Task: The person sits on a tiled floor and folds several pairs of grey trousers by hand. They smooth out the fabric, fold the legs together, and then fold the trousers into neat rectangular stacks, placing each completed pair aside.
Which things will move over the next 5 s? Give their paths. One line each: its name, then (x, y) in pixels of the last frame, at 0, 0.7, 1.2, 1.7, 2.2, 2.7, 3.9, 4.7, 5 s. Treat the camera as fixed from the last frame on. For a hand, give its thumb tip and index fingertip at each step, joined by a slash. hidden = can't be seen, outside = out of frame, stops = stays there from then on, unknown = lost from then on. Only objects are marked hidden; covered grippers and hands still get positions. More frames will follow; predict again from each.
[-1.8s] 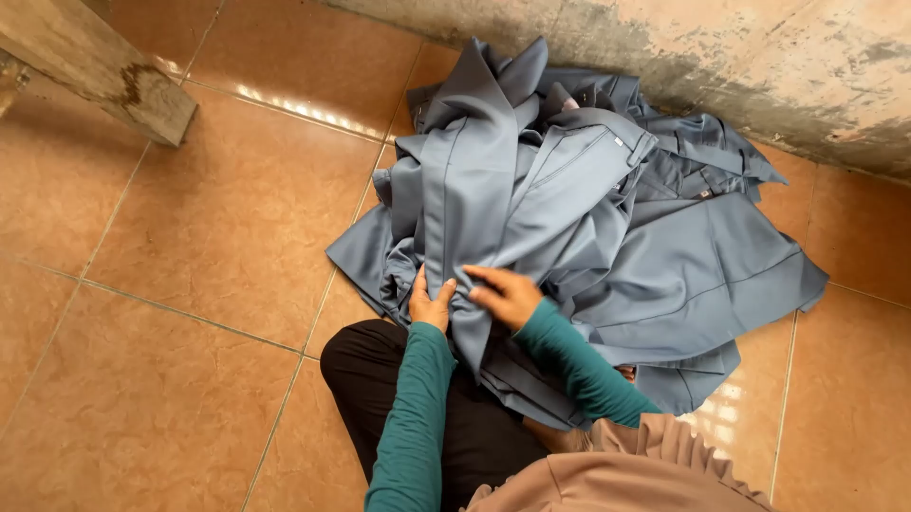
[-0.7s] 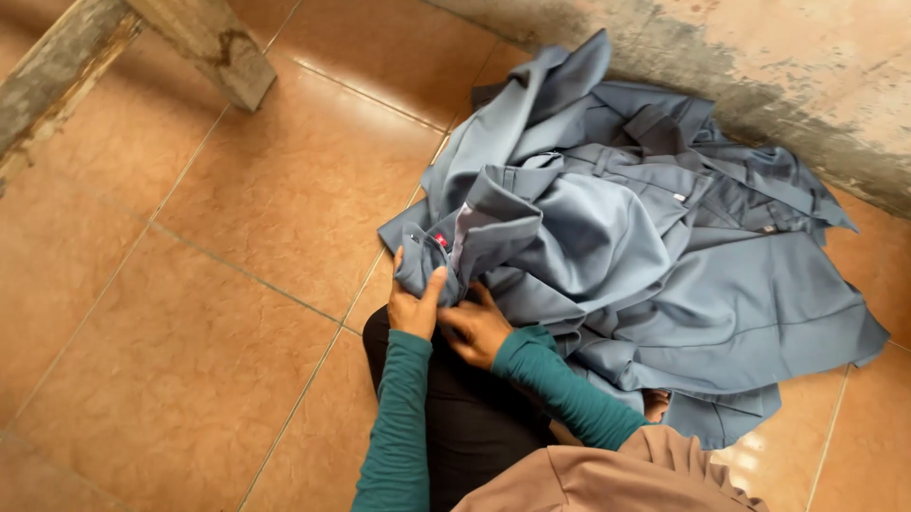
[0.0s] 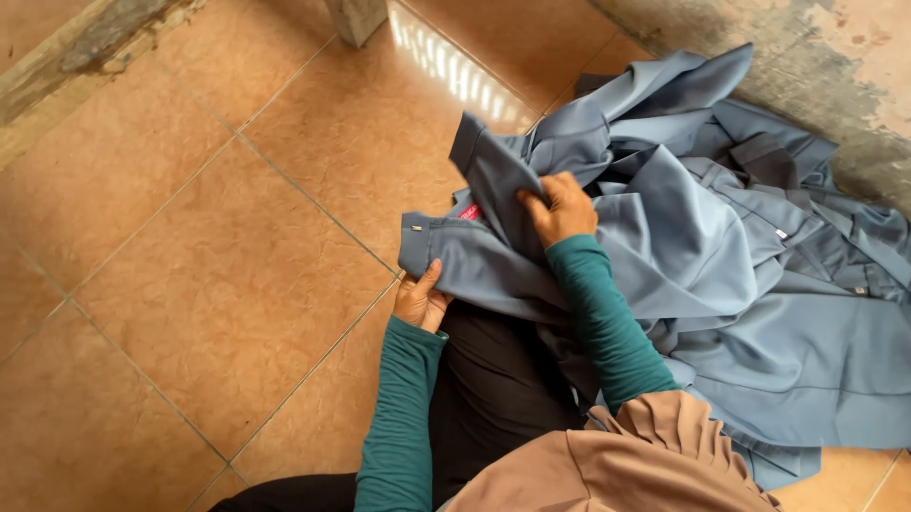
grey trousers: (598, 235) (573, 228) (559, 226) (421, 236) (371, 265) (367, 275) (216, 360) (178, 391) (178, 386)
left hand: (439, 258)/(433, 241) (391, 263)/(376, 247) (381, 241)/(339, 238) (222, 364)/(193, 402) (189, 430)/(219, 443) (247, 373)/(271, 380) (279, 357)/(293, 364) (198, 389)/(223, 396) (182, 399)/(209, 408)
right hand: (521, 194)/(530, 189) (467, 245)/(455, 238) (443, 307)/(438, 294) (374, 321)/(362, 326) (363, 345)/(368, 343) (345, 344)/(349, 346) (350, 329)/(359, 318) (344, 317)/(336, 310) (338, 345)/(347, 345)

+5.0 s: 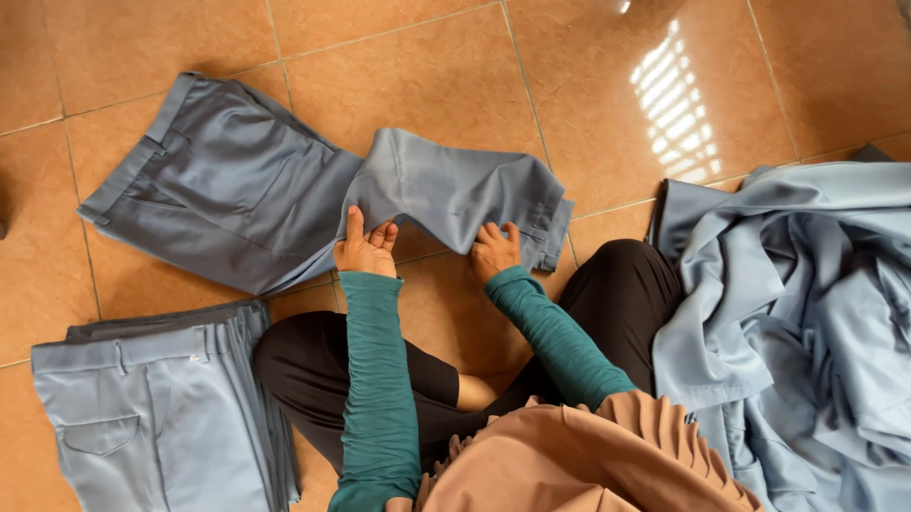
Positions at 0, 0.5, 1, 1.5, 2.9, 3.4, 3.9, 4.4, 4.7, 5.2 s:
grey trousers: (342, 192) (293, 144) (320, 185) (331, 189) (363, 190) (473, 183) (405, 187) (394, 192) stops
left hand: (354, 205)/(359, 227) (265, 128)/(270, 173) (307, 238)/(320, 260) (389, 227)/(385, 210) (433, 210)/(425, 191) (574, 203)/(575, 180) (410, 188)/(443, 186) (462, 206)/(443, 171) (469, 205)/(454, 177) (470, 207)/(454, 180)
right hand: (469, 245)/(476, 250) (626, 68)/(605, 59) (560, 222)/(554, 219) (551, 196)/(568, 192) (590, 161)/(595, 151) (718, 155)/(691, 123) (487, 204)/(485, 151) (477, 201)/(474, 173) (558, 156)/(572, 134) (540, 175)/(546, 153)

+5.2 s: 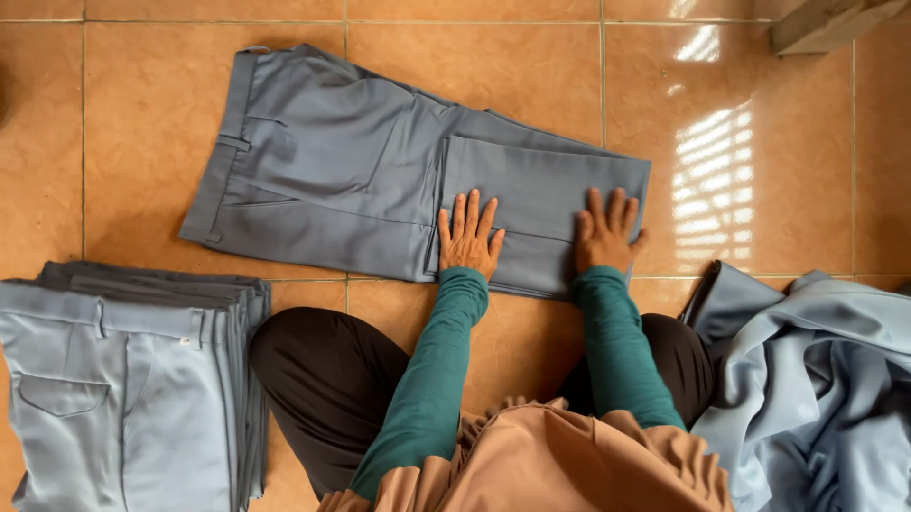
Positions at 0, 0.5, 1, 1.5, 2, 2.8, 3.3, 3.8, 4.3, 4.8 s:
grey trousers: (416, 182) (407, 180) (453, 229) (432, 234) (475, 230) (486, 236) (486, 236) (486, 236) (486, 233) (482, 228)
left hand: (504, 231)/(494, 199) (468, 251)/(450, 219) (495, 278)/(500, 255) (496, 322)/(484, 329) (475, 304)/(482, 306) (450, 265)/(437, 234) (457, 272)/(440, 242) stops
right hand: (583, 215)/(594, 193) (614, 243)/(626, 230) (699, 307)/(685, 284) (458, 216)/(484, 165) (538, 280)/(538, 246) (531, 278)/(541, 239) (561, 241)/(579, 219) (502, 208)/(505, 178) (474, 144)/(487, 144) (453, 120)/(466, 118)

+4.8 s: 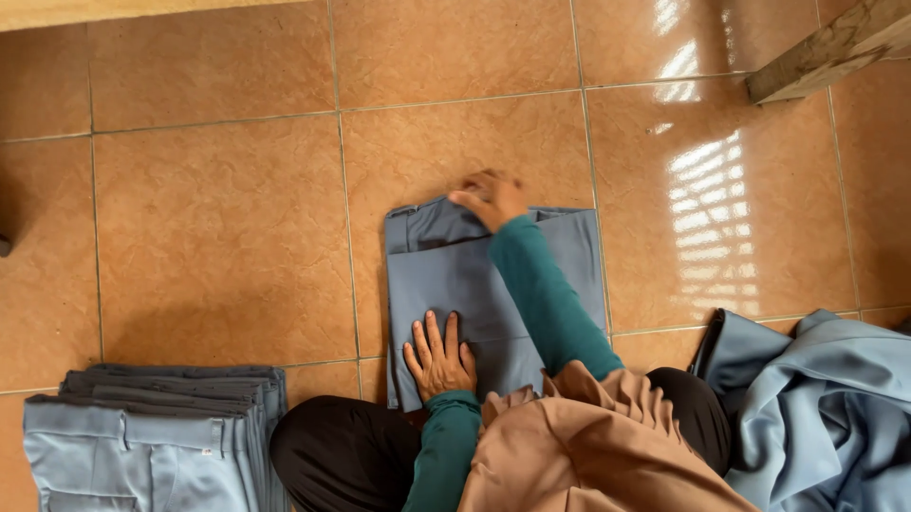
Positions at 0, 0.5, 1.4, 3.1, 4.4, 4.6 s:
grey trousers: (488, 299) (483, 296) (486, 293) (441, 353) (500, 308) (500, 307)
left hand: (461, 345)/(453, 315) (462, 344)/(453, 314) (458, 338)/(447, 311) (471, 394)/(439, 351) (470, 273)/(465, 260) (464, 262)/(466, 258)
right hand: (451, 195)/(463, 188) (537, 202)/(551, 204) (529, 337)/(542, 308) (518, 365)/(524, 361) (579, 321)/(588, 310) (578, 322)/(587, 310)

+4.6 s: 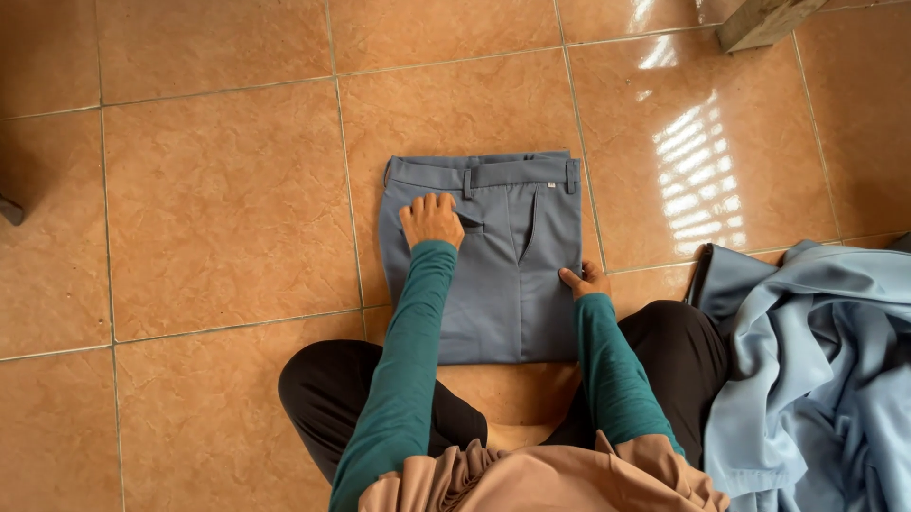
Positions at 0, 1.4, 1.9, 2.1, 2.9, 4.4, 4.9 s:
grey trousers: (484, 257) (484, 241) (484, 241) (484, 241) (490, 244) (179, 455) (176, 449)
left hand: (447, 213)/(448, 207) (424, 229)/(407, 202) (453, 269)/(434, 245) (419, 263)/(389, 245) (426, 260)/(399, 265) (149, 437)/(110, 451) (218, 410)/(187, 416)
right hand: (561, 271)/(569, 261) (519, 213)/(536, 183) (521, 215)/(538, 184) (518, 215)/(537, 186) (542, 217)/(569, 205) (243, 370)/(247, 324) (233, 393)/(225, 350)

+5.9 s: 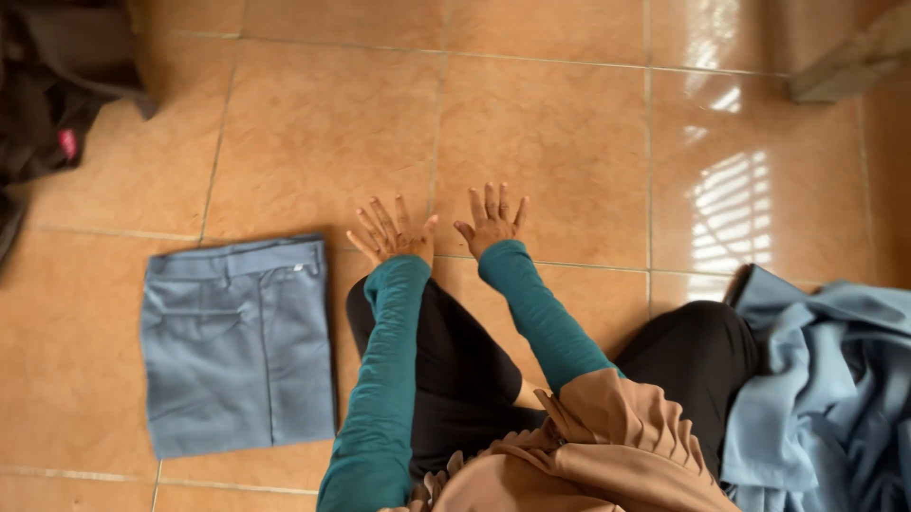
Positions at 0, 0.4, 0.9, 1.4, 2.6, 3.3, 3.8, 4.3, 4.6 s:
grey trousers: hidden hidden (875, 392) (864, 352) (830, 294) (809, 235) (751, 262) (756, 260) (765, 250)
left hand: (434, 218)/(395, 194) (555, 220)/(533, 190) (751, 303)/(729, 264) (771, 372)/(802, 343) (726, 220)/(693, 241) (764, 203)/(750, 199) (659, 311)/(684, 303) (580, 271)/(584, 240) (568, 250)/(561, 243)
right hand: (453, 223)/(472, 190) (567, 218)/(592, 194) (767, 283)/(803, 277) (861, 328)/outside (700, 282)/(683, 262) (818, 300)/(797, 285) (858, 355)/(852, 332) (599, 260)/(596, 220) (703, 215)/(697, 218)

